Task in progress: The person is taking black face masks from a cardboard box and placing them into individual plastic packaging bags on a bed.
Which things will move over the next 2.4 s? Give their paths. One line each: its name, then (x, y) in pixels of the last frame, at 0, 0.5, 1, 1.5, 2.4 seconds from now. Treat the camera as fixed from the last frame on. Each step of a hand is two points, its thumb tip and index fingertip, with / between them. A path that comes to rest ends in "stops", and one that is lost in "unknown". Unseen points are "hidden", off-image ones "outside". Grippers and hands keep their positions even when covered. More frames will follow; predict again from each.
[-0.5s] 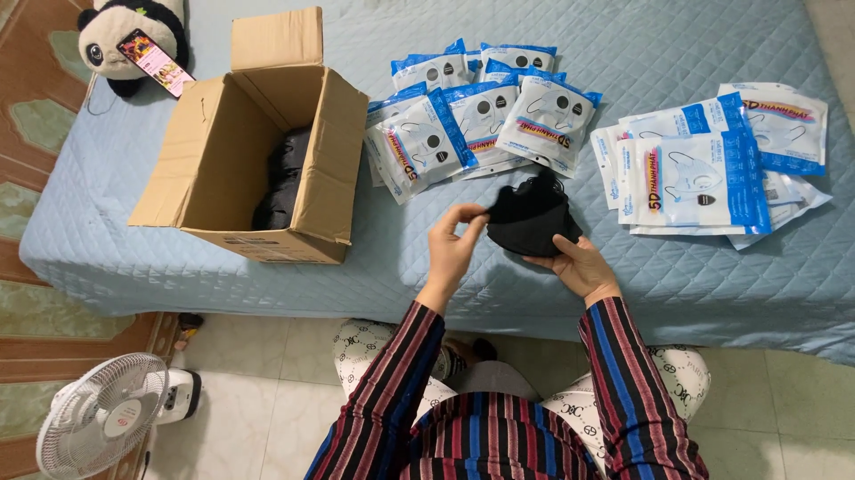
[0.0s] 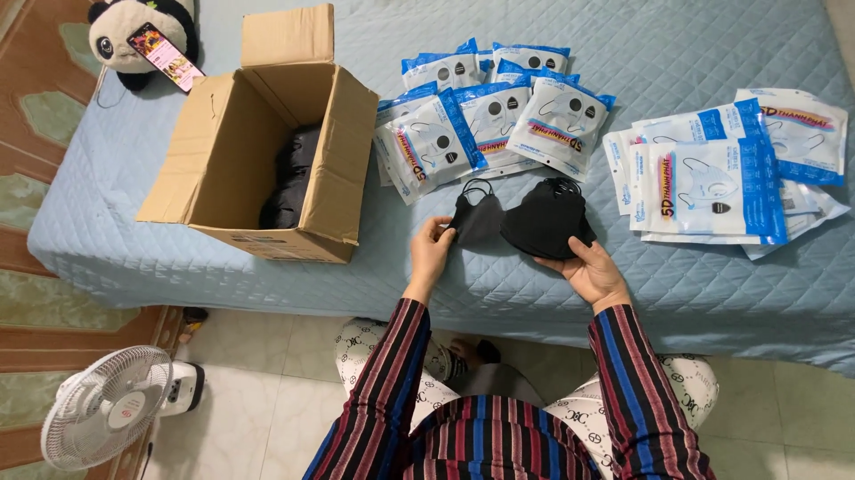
single black face mask: hidden hidden (535, 220) (534, 211) (471, 222)
left hand: (452, 232)/(450, 220) (460, 228)/(446, 208) (514, 232)/(503, 208) (497, 222)/(499, 216) (445, 235)/(439, 220)

